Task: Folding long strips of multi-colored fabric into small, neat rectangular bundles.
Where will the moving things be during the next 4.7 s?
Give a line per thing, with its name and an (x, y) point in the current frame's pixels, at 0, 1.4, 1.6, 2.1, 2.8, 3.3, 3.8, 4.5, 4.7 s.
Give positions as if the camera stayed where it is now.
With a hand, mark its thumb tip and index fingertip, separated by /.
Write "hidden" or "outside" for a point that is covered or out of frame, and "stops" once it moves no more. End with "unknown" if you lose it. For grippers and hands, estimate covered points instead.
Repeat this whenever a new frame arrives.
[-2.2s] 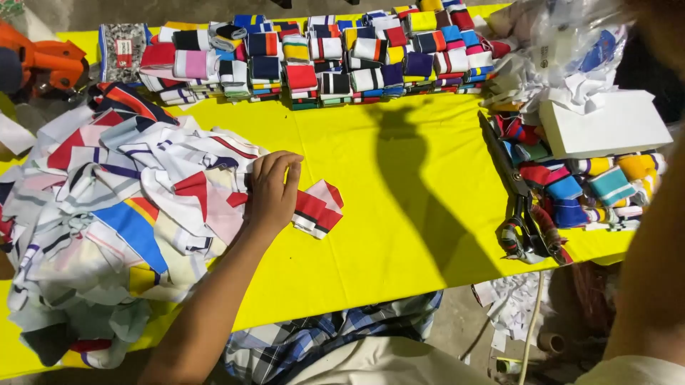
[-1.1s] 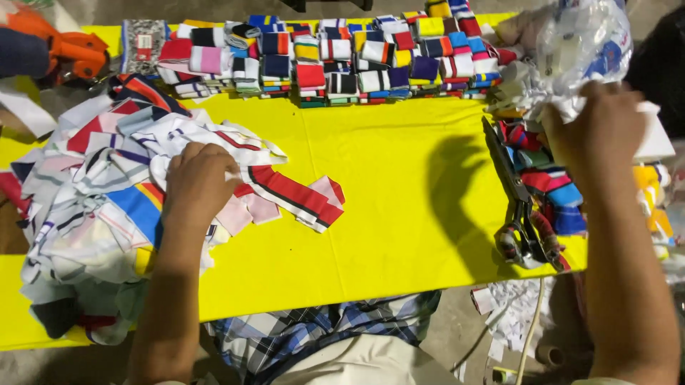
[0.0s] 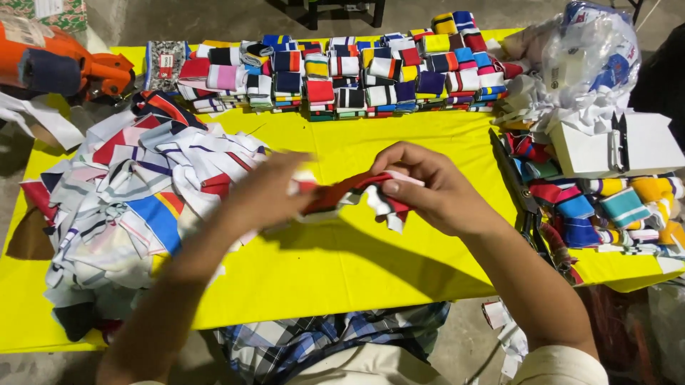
red, pink and white striped fabric strip: (348, 192) (340, 125) (334, 123) (380, 125) (370, 213) (374, 212) (374, 214) (375, 223) (375, 222)
left hand: (308, 203)/(313, 169) (207, 109)/(186, 113) (164, 94)/(153, 101) (239, 137)/(231, 143) (337, 131)/(344, 112) (337, 130)/(338, 149) (340, 148)/(361, 141) (347, 139)/(349, 150) (345, 138)/(346, 153)
right hand: (383, 182)/(373, 168) (471, 151)/(461, 158) (481, 144)/(480, 166) (544, 101)/(522, 125) (356, 122)/(354, 129) (344, 152)/(345, 145) (367, 137)/(368, 135) (350, 144)/(352, 129) (356, 142)/(356, 143)

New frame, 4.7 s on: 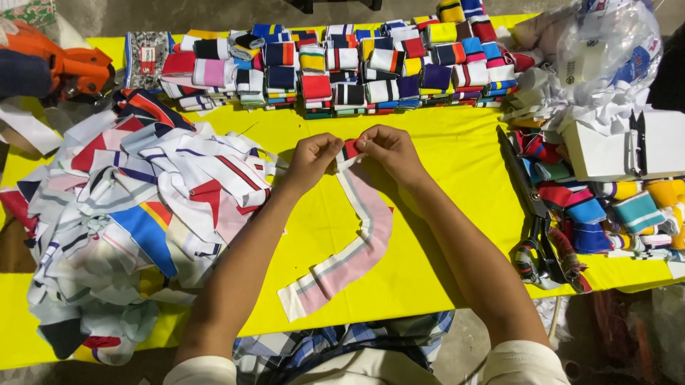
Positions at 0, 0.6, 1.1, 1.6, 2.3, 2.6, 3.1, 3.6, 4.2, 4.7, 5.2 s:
left hand: (344, 138)/(345, 154) (340, 131)/(341, 149) (339, 129)/(342, 152) (342, 136)/(337, 167) (345, 139)/(351, 155) (343, 138)/(352, 149) (342, 144)/(346, 137) (332, 143)/(348, 139) (343, 142)/(342, 128) (344, 143)/(340, 138) (344, 143)/(344, 139)

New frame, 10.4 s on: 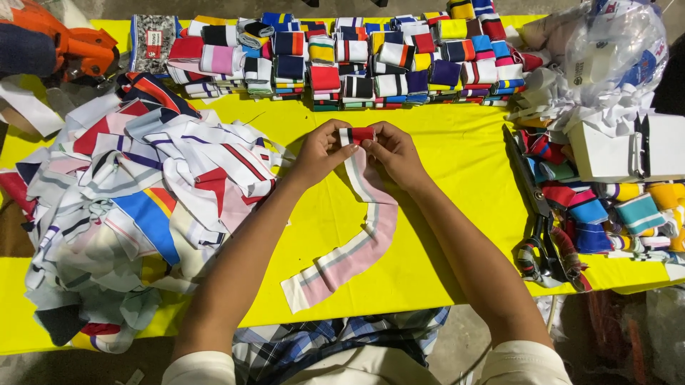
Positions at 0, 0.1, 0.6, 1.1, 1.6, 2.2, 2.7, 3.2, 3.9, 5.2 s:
left hand: (355, 145)/(352, 133) (355, 146)/(353, 135) (348, 142)/(356, 137) (344, 134)/(355, 126) (350, 135)/(350, 131) (356, 140)/(353, 128) (351, 136)/(350, 134) (354, 140)/(354, 136) (352, 142)/(354, 137) (343, 144)/(358, 138)
right hand: (363, 142)/(358, 133) (364, 141)/(359, 132) (367, 140)/(362, 132) (367, 144)/(360, 135) (367, 136)/(370, 108) (367, 138)/(359, 134) (369, 135)/(361, 130) (366, 139)/(360, 135) stops

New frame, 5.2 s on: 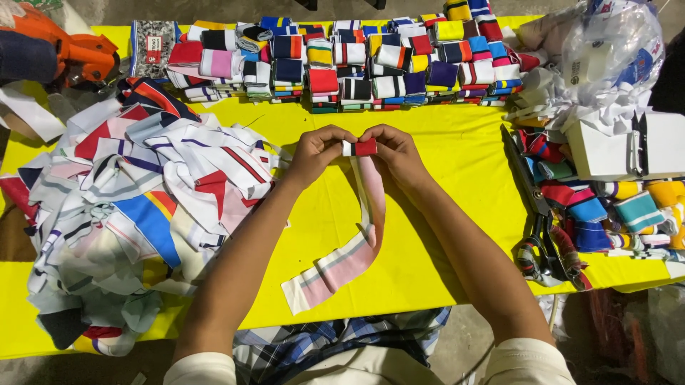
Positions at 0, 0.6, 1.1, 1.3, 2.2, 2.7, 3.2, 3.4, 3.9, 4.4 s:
red, pink and white striped fabric strip: (372, 221) (372, 220) (370, 221) (368, 222) (363, 220) (356, 219) (358, 218) (359, 218) (332, 212) (304, 205)
left hand: (342, 145)/(356, 139) (340, 130)/(353, 128) (355, 140)/(351, 142) (348, 137)/(341, 144) (342, 135)/(343, 142) (345, 135)/(339, 143) (346, 137)/(344, 142) (346, 134)/(343, 136) (322, 117)/(321, 119) (308, 113)/(310, 114)
right hand: (368, 145)/(361, 137) (366, 147)/(363, 138) (356, 153)/(353, 135) (354, 154)/(352, 132) (351, 155)/(352, 127) (355, 147)/(352, 136) (356, 144)/(353, 143) (358, 145)/(355, 142) (326, 200)/(318, 187) (323, 193)/(320, 184)

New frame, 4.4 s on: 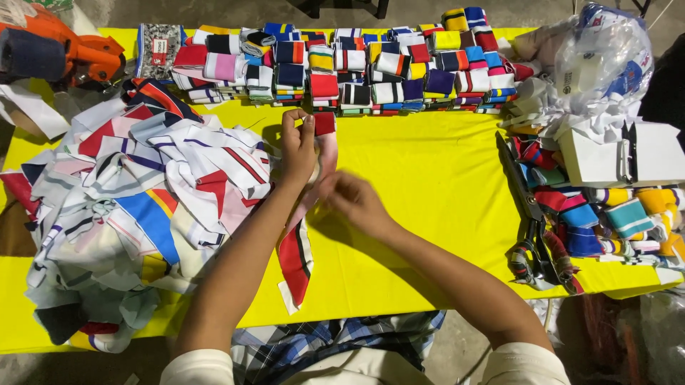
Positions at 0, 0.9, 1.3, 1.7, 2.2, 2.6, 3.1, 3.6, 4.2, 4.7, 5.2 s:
red, pink and white striped fabric strip: (303, 209) (317, 201) (334, 154) (358, 144) (329, 172) (355, 171) (347, 169) (350, 172) (349, 169) (350, 177) (355, 173)
left hand: (308, 119)/(310, 120) (285, 109)/(285, 111) (262, 112)/(262, 113) (256, 112)/(256, 114) (279, 112)/(279, 112) (347, 138)/(347, 137) (345, 137)/(349, 127) (345, 137)/(345, 136) (348, 143)/(349, 135) (345, 145)/(347, 136) (349, 141)/(353, 133)
right hand: (322, 197)/(318, 189) (321, 224)/(308, 215) (365, 188)/(356, 186) (425, 168)/(420, 167) (458, 147)/(449, 144) (354, 152)/(352, 131) (351, 143)/(347, 141) (355, 140)/(348, 138) (359, 139)/(353, 133) (357, 147)/(355, 144) (359, 144)/(354, 138)

